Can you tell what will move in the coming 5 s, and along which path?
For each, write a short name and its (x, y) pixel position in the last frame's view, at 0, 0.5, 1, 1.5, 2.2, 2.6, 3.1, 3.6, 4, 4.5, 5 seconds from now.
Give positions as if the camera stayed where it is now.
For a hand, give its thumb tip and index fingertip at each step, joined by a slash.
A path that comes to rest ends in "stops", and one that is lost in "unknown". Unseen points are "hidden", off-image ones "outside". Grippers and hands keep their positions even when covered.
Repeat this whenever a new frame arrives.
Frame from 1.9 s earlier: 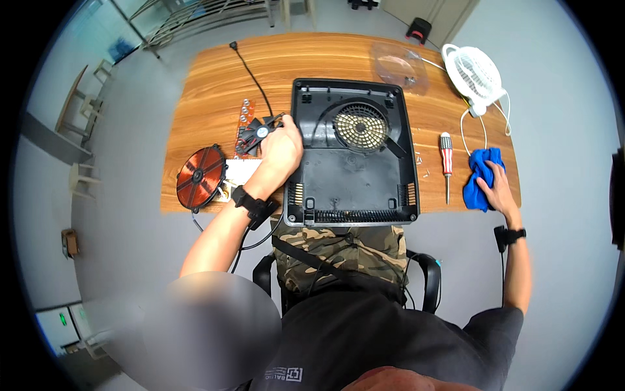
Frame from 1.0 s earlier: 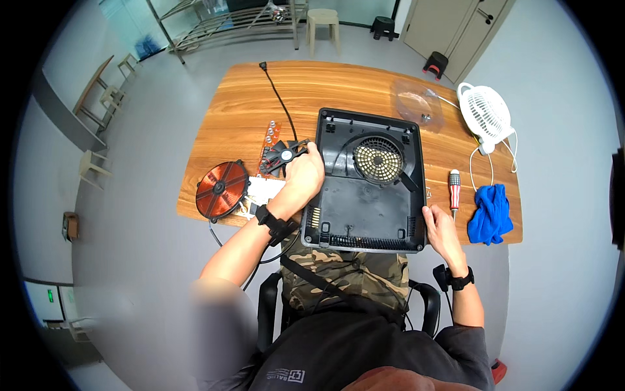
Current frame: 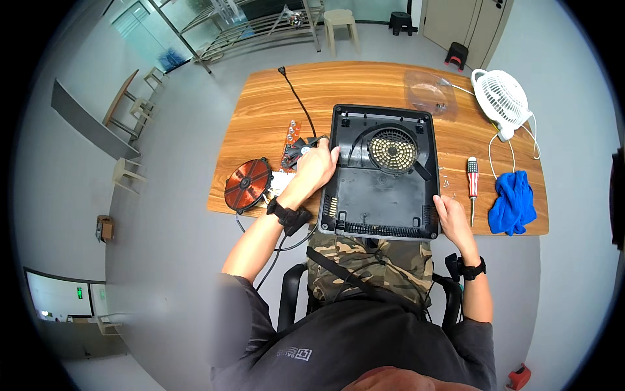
small black cooling fan: (303, 151) (306, 151) (306, 150) (306, 151) (295, 125) (302, 136) (302, 157) (283, 163) (279, 154) (289, 150) (275, 150)
left hand: (335, 148)/(322, 147) (305, 160)/(296, 152) (299, 159)/(294, 142) (303, 159)/(298, 147) (290, 134)/(279, 121) (299, 145)/(288, 131) (304, 167)/(296, 150) (296, 172)/(287, 157) (298, 161)/(289, 147) (307, 154)/(296, 146) (282, 154)/(279, 145)
right hand: (436, 197)/(442, 210) (446, 178)/(458, 187) (441, 183)/(454, 191) (438, 176)/(453, 184) (441, 171)/(456, 178) (442, 173)/(457, 177) (357, 154)/(362, 126) (304, 175)/(301, 147) (302, 165)/(296, 139) (314, 163)/(310, 144) (302, 175)/(308, 166)

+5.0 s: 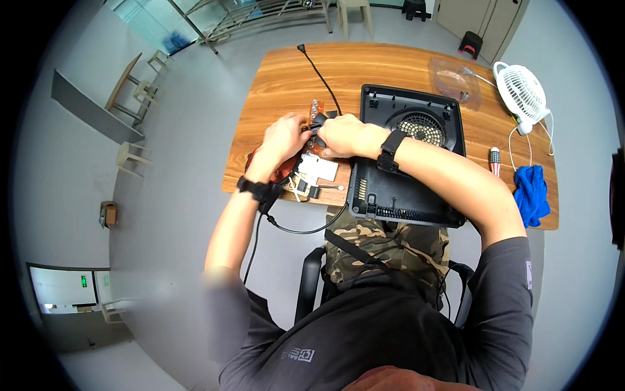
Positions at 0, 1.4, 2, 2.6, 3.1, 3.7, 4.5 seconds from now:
small black cooling fan: (319, 125) (340, 115) stops
round copper induction coil: (267, 164) (273, 161) (270, 150) (268, 139) (268, 131) (296, 119) (425, 149)
circuit board with heat sink: (310, 177) (308, 174) (308, 171) (312, 164) (311, 157) (336, 148) (434, 187)
left hand: (307, 132)/(303, 123) (244, 160)/(250, 169) (233, 145)/(242, 148) (228, 139)/(239, 137) (227, 130)/(240, 130) (244, 117)/(259, 121) (363, 126)/(371, 131)
right hand: (329, 155)/(334, 146) (322, 177)/(322, 167) (321, 168)/(323, 156) (332, 160)/(335, 149) (334, 151)/(340, 138) (362, 141)/(360, 117) (450, 177)/(449, 153)

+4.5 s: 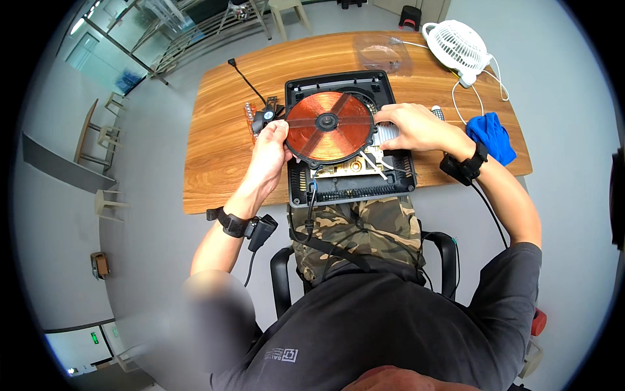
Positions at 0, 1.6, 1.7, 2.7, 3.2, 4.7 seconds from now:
round copper induction coil: (328, 124) (372, 123) (371, 122) (334, 126) (339, 119) (338, 119)
circuit board with heat sink: (359, 159) (384, 150) (384, 150) (351, 159) stops
left hand: (283, 121)/(293, 124) (368, 120)/(356, 111) (369, 120)/(358, 111) (297, 113)/(303, 118) (311, 92)/(313, 103) (302, 166)/(302, 156)
right hand: (384, 146)/(378, 124) (409, 102)/(413, 112) (407, 99)/(412, 112) (373, 129)/(378, 136) (374, 125)/(379, 131) (395, 160)/(384, 135)

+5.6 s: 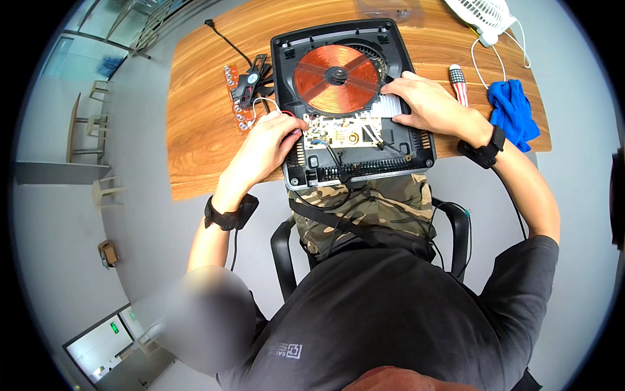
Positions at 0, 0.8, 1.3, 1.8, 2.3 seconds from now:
right hand: (400, 118)/(388, 93) (400, 105)/(390, 82) (398, 109)/(389, 87) (396, 108)/(387, 85) (394, 98)/(384, 75)

